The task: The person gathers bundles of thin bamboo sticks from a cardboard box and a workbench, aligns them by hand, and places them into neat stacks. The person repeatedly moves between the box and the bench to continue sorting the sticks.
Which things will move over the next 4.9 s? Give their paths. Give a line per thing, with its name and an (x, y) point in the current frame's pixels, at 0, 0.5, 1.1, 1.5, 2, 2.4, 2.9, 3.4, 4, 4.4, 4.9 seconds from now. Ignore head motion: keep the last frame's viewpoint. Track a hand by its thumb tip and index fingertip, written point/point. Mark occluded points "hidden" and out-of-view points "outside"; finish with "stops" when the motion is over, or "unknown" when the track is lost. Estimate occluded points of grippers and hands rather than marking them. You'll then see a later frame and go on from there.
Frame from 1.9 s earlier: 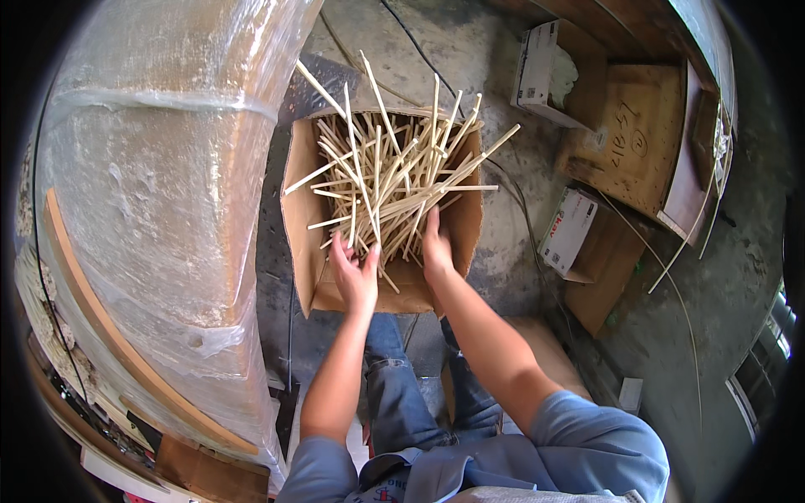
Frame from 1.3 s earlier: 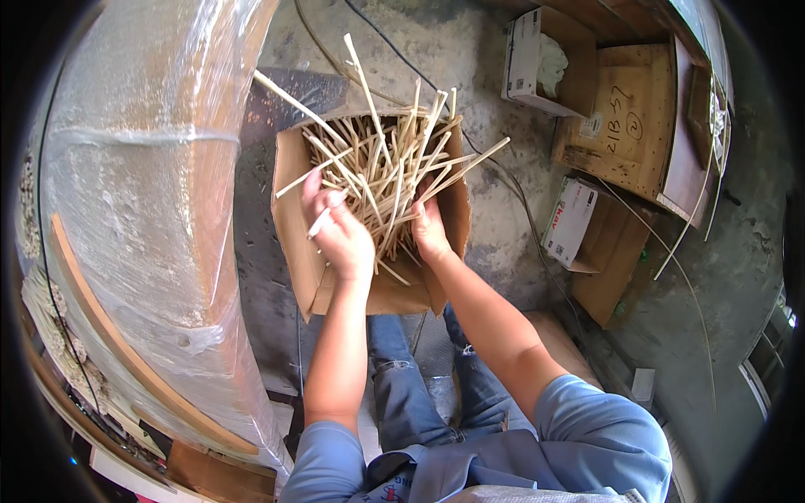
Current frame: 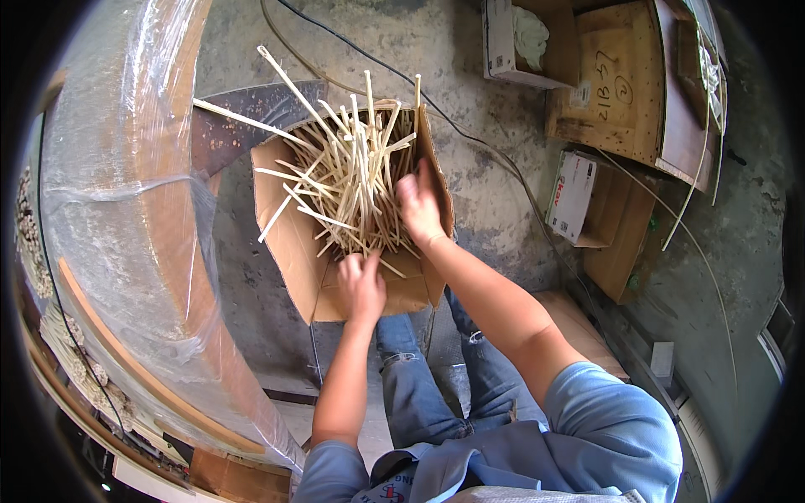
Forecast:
thick bundle of long bamboo sticks: hidden hidden hidden hidden (595, 384) (595, 384) (595, 384) (597, 381) (582, 372) (585, 396) (586, 436)
single short bamboo stick: (384, 264) (290, 280) hidden hidden hidden hidden hidden hidden hidden hidden hidden
left hand: (371, 272)/(370, 251) (282, 287)/(285, 285) (300, 236)/(273, 227) (502, 387)/(488, 346) (479, 436)/(479, 417) (525, 428)/(526, 419) (541, 411)/(540, 407) (543, 406)/(541, 404) (539, 409)/(540, 407) (542, 410)/(549, 400) (567, 421)/(600, 403)
right hand: (381, 184)/(412, 163) (410, 153)/(413, 154) (388, 224)/(402, 195) (512, 308)/(489, 303) (565, 464)/(559, 446) (535, 446)/(531, 442) (543, 391)/(546, 385) (567, 359)/(582, 356) (554, 354)/(557, 348) (562, 370)/(563, 362) (565, 400)/(569, 393)

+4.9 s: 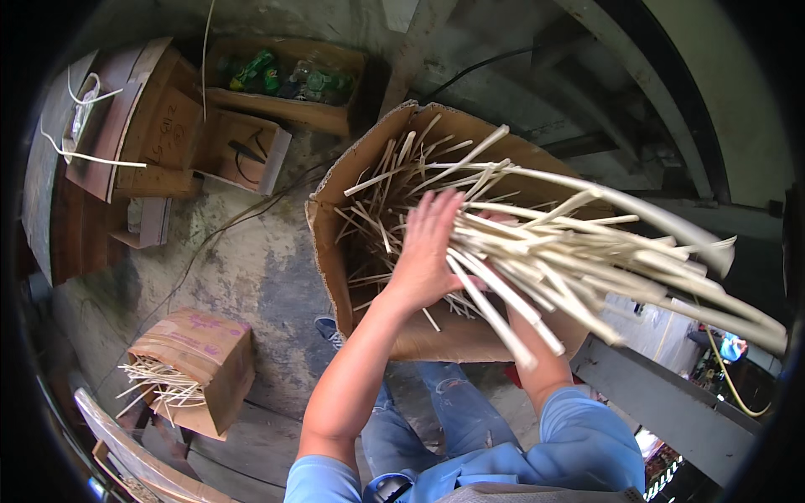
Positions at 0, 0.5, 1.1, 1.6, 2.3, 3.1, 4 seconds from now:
thick bundle of long bamboo sticks: (541, 251) (534, 241) (573, 273) (703, 358) (750, 391) hidden hidden
left hand: (480, 278)/(457, 193) (502, 264)/(487, 199) (570, 302)/(570, 230) (694, 415)/(745, 345) (728, 399)/(765, 334) unknown
right hand: (480, 239)/(481, 222) (481, 221)/(484, 202) (522, 241)/(523, 219) (652, 298)/(647, 260) (724, 348)/(724, 298) (749, 374)/(757, 333) (748, 406)/(760, 374)

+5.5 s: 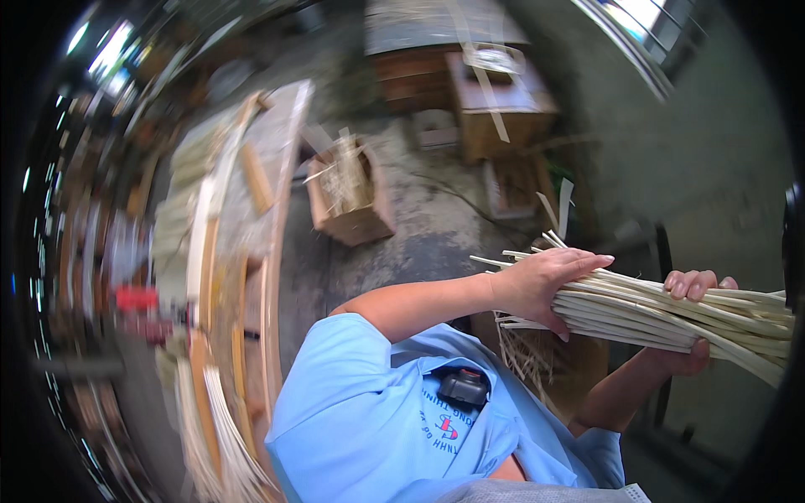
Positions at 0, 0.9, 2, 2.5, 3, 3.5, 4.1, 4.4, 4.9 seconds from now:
thick bundle of long bamboo sticks: (642, 312) (100, 214) (100, 320) (105, 338) (110, 386) (123, 410) (149, 410) (143, 405) (147, 417)
smaller bundle of long bamboo sticks: (237, 446) (237, 446) (237, 446) (231, 441) (245, 488) (217, 482) stops
left hand: (559, 330)/(610, 252) (169, 254)/(134, 247) (153, 341)/(139, 351) (237, 393)/(214, 384) (256, 461)/(235, 447) (179, 427)/(160, 411) (202, 408)/(189, 401) (189, 413)/(172, 402) (186, 410)/(172, 405)
right hand: (699, 345)/(723, 277) (79, 240)/(71, 233) (74, 310)/(75, 331) (77, 319)/(74, 325) (93, 385)/(96, 379) (117, 441)/(108, 427) (167, 429)/(147, 406) (155, 427)/(134, 401) (162, 436)/(133, 414)

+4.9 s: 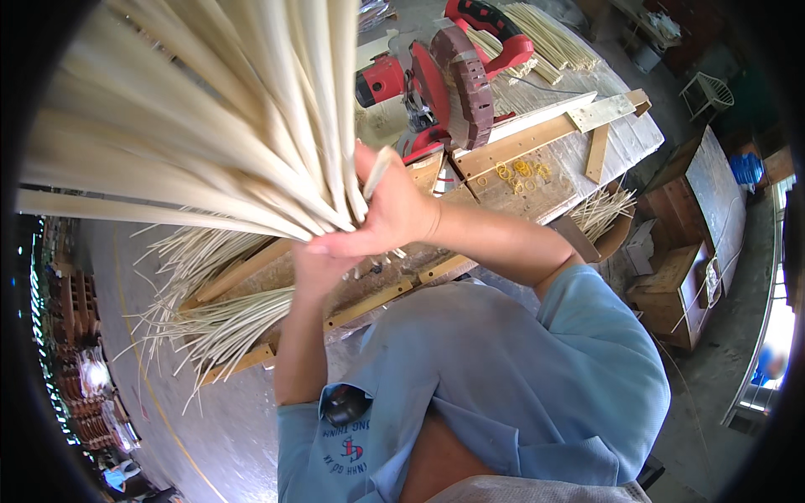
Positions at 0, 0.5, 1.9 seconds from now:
thick bundle of long bamboo sticks: (289, 170) (294, 160) (275, 191)
left hand: (366, 237)/(340, 198) (375, 240)/(350, 210) (350, 247)/(324, 210)
right hand: (313, 256)/(297, 148) (341, 254)/(366, 148) (354, 245)/(337, 187)

